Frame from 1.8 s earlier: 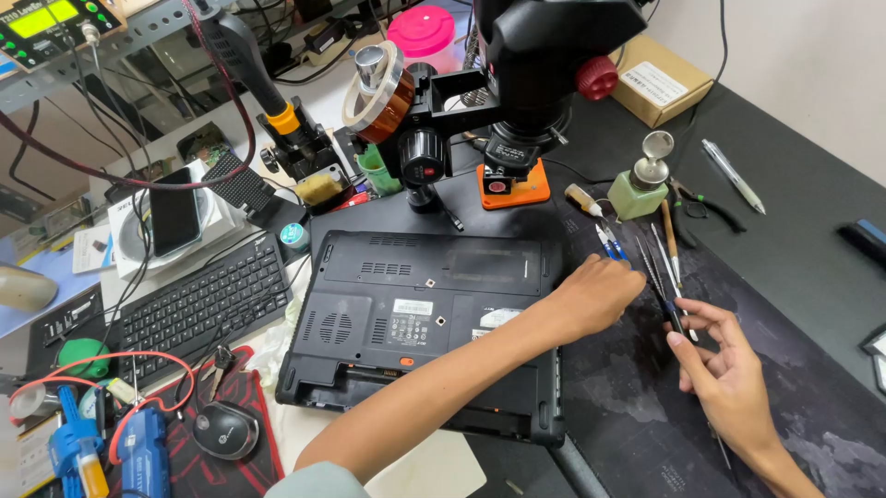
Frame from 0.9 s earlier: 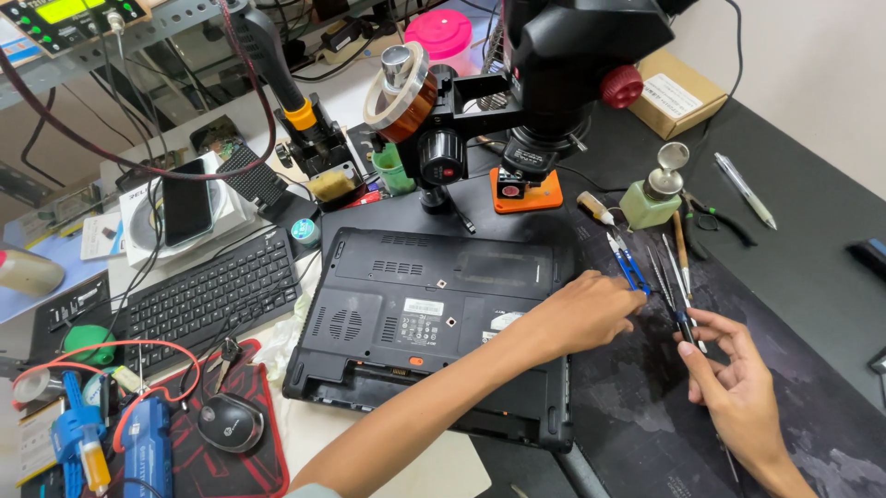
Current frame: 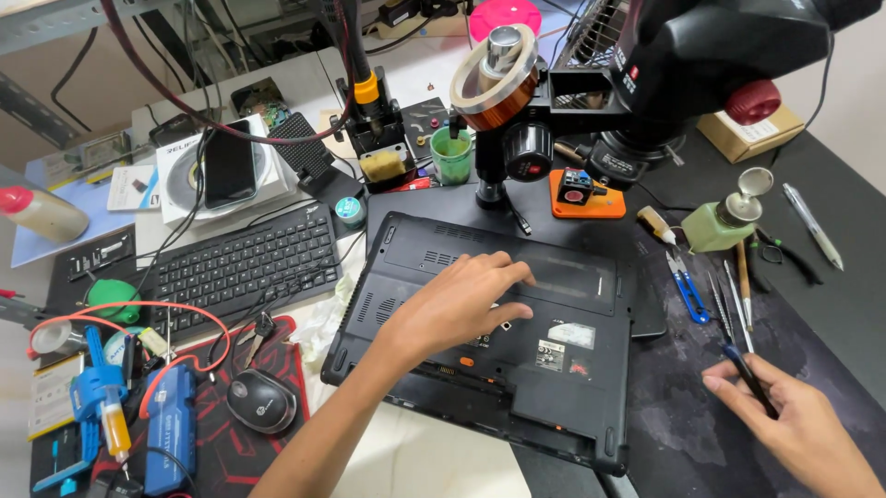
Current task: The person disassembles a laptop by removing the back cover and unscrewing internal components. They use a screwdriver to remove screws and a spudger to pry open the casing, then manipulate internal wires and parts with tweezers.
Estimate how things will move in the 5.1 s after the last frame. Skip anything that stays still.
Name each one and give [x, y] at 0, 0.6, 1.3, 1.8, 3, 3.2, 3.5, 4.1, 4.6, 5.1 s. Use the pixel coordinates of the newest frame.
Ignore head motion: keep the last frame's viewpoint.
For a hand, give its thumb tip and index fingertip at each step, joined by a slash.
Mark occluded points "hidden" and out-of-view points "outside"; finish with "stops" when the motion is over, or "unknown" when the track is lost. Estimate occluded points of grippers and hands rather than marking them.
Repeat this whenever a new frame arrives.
black precision screwdriver with blue cap: [764, 401] [691, 300] [502, 180] [444, 183] [625, 328] [663, 354] [696, 392] [685, 418] stops
silver metal spudger: [738, 304] [738, 304] [738, 304] [738, 304] [738, 304] [738, 304] [738, 304] [738, 304] [751, 292] [749, 310]
left hand: [528, 315]/[524, 285] [480, 282]/[479, 254] [417, 239]/[425, 225] [362, 217]/[373, 206] [480, 287]/[482, 269] [482, 291]/[483, 269] [485, 291]/[485, 271] [547, 318]/[555, 293] [625, 394]/[643, 367] [571, 330]/[581, 302]
right hand: [718, 390]/[715, 376] [672, 294]/[640, 281] [483, 175]/[486, 138] [431, 179]/[453, 130] [583, 307]/[587, 254] [625, 335]/[626, 282] [658, 373]/[661, 328] [656, 376]/[660, 341] [768, 341]/[782, 326] [762, 349]/[777, 326]

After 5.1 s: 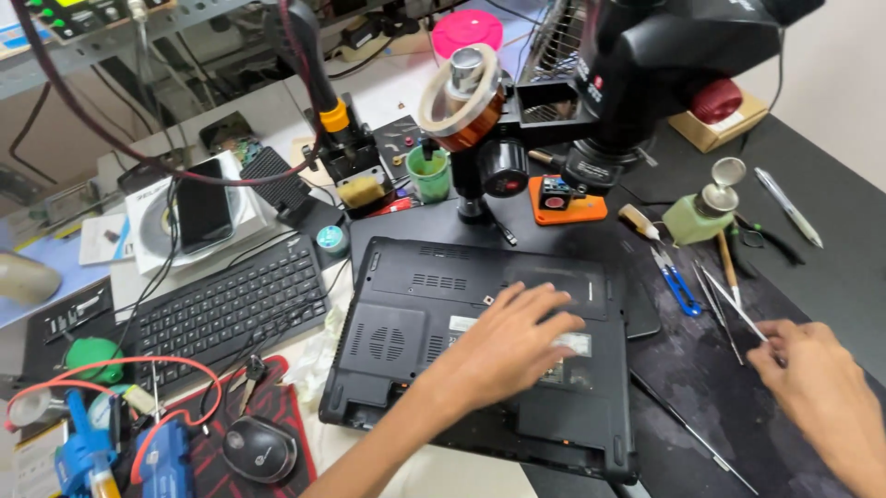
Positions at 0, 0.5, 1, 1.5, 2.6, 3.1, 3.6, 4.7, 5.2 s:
black upside-down laptop: [482, 353] [482, 353] [482, 353] [482, 353] [482, 353] [482, 354] [483, 357] [497, 335] [497, 335]
black laptop back cover panel: [491, 274] [491, 274] [491, 274] [491, 274] [491, 274] [493, 279] [496, 270] [486, 246] [541, 307]
silver metal spudger: [741, 311] [791, 298] [609, 276] [583, 274] [523, 320] [475, 380] [474, 357] [728, 263] [711, 304]
left hand: [568, 356]/[575, 326] [494, 303]/[492, 263] [492, 309]/[490, 264] [486, 303]/[488, 265] [457, 290]/[473, 263] [463, 307]/[472, 263] [462, 308]/[473, 254] [461, 249]/[470, 238] [514, 296]/[537, 280]
right hand: [758, 352]/[770, 327] [733, 338]/[745, 318] [585, 303]/[582, 292] [555, 298]/[550, 288] [501, 325]/[500, 314] [479, 359]/[470, 348] [484, 341]/[474, 336] [694, 308]/[715, 277] [711, 336]/[716, 308]

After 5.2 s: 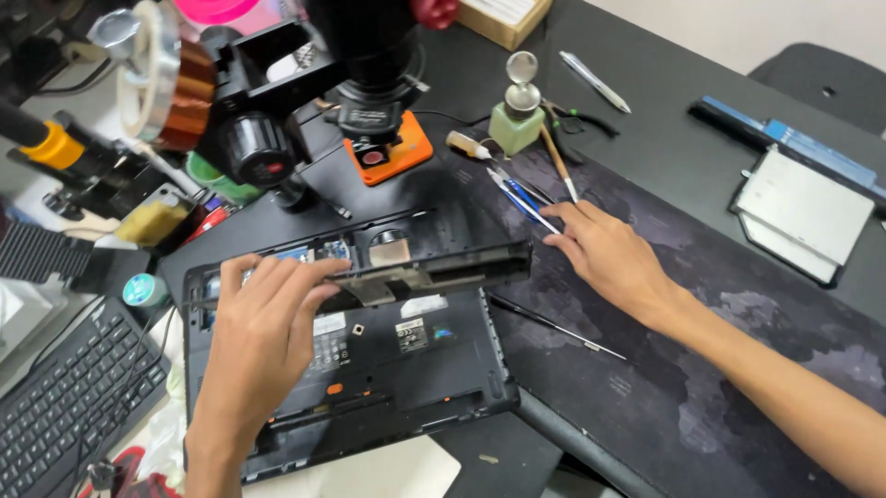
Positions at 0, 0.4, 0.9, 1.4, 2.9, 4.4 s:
black laptop back cover panel: [374, 281] [471, 276] [706, 247] [769, 227] [752, 198] [632, 194]
metal tweezers: [533, 190] [533, 190] [533, 190] [533, 190] [533, 190] [553, 224]
left hand: [323, 289]/[339, 263] [378, 289]/[413, 259] [652, 284]/[710, 244] [684, 278]/[754, 201] [674, 211]/[744, 158] [410, 319]/[401, 282]
right hand: [549, 242]/[546, 213] [603, 236]/[587, 213] [725, 324]/[715, 220] [770, 296]/[775, 208] [796, 285]/[818, 216] [587, 262]/[606, 255]

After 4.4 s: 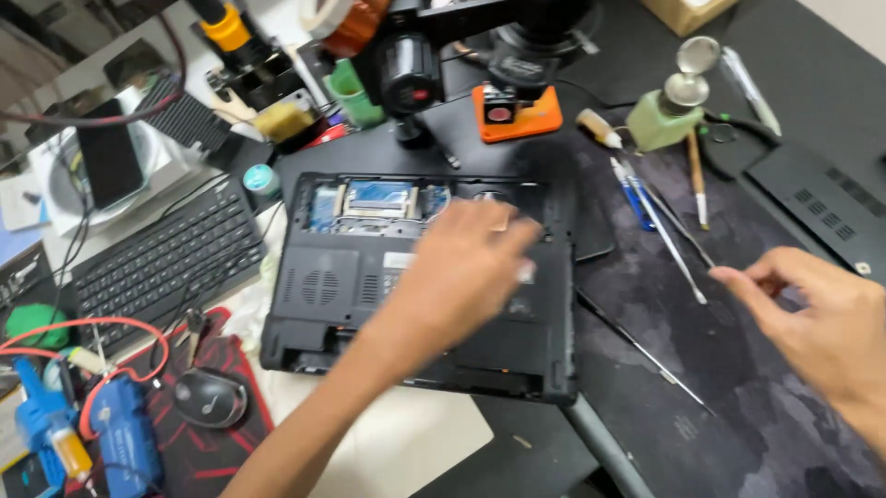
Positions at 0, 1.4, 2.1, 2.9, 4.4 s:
black precision screwdriver with blue cap: [640, 349] [640, 349] hidden [329, 314] [134, 388]
black upside-down laptop: [422, 284] [447, 283] [407, 290] [389, 295] [389, 295]
left hand: [525, 270]/[528, 231] [360, 236]/[323, 208] [390, 267]/[387, 226] [225, 368]/[235, 351] [263, 394]/[257, 371]
right hand: [722, 274]/[747, 273] [611, 290]/[611, 254] unknown

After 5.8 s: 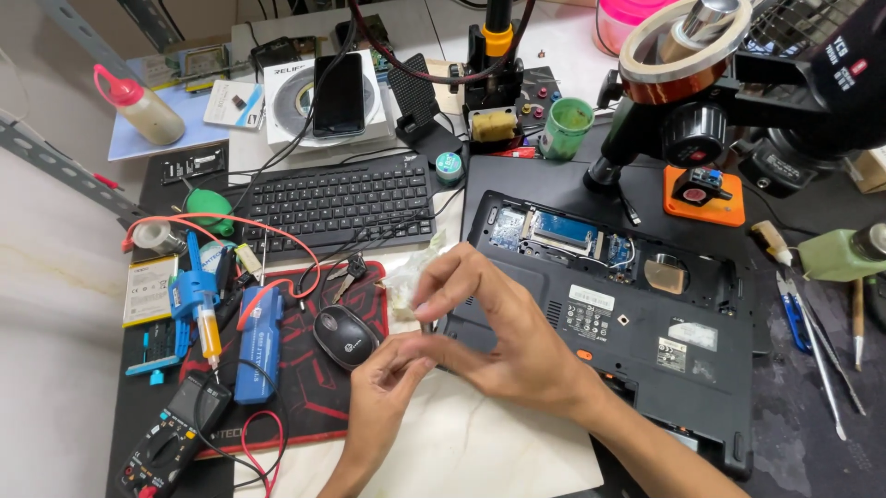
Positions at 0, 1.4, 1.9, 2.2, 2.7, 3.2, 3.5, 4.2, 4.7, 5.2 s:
black precision screwdriver with blue cap: [425, 325] hidden [423, 317] [432, 308] [742, 301] outside outside outside outside [885, 268]
left hand: [431, 361]/[432, 346] [428, 363]/[428, 353] [428, 362]/[430, 356] [429, 363]/[427, 346] [413, 351]/[415, 354] [669, 363]/[663, 346] [807, 354]/[825, 348] [813, 320]/[822, 304] [766, 303]/[774, 278] [755, 299]/[763, 277]
right hand: [414, 349]/[426, 311] [430, 343]/[423, 319] [429, 334]/[425, 295] [438, 323]/[437, 276] [749, 315]/[852, 267] outside outside outside outside [881, 266]/outside

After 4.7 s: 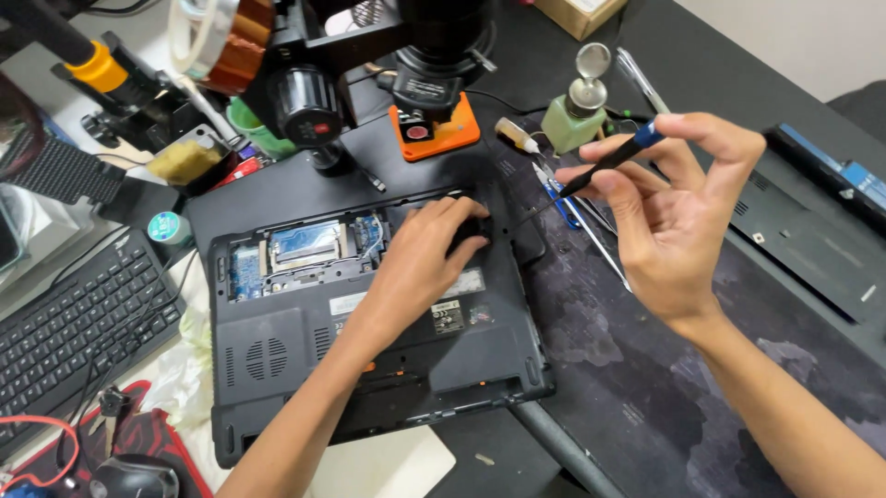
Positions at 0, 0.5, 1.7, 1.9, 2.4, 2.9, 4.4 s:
black precision screwdriver with blue cap: [584, 178] [512, 184] [504, 170] [498, 164] [514, 179] [513, 171] [537, 155]
left hand: [483, 241]/[480, 214] [473, 243]/[470, 217] [493, 242]/[489, 230] [494, 243]/[490, 231] [494, 244]/[490, 231] [495, 247]/[491, 231] [491, 262]/[491, 213]
right hand: [603, 169]/[668, 130] [513, 182]/[564, 135] [510, 153]/[541, 122] [503, 156]/[531, 105] [522, 166]/[553, 120] [515, 171]/[545, 126] [555, 144]/[588, 94]

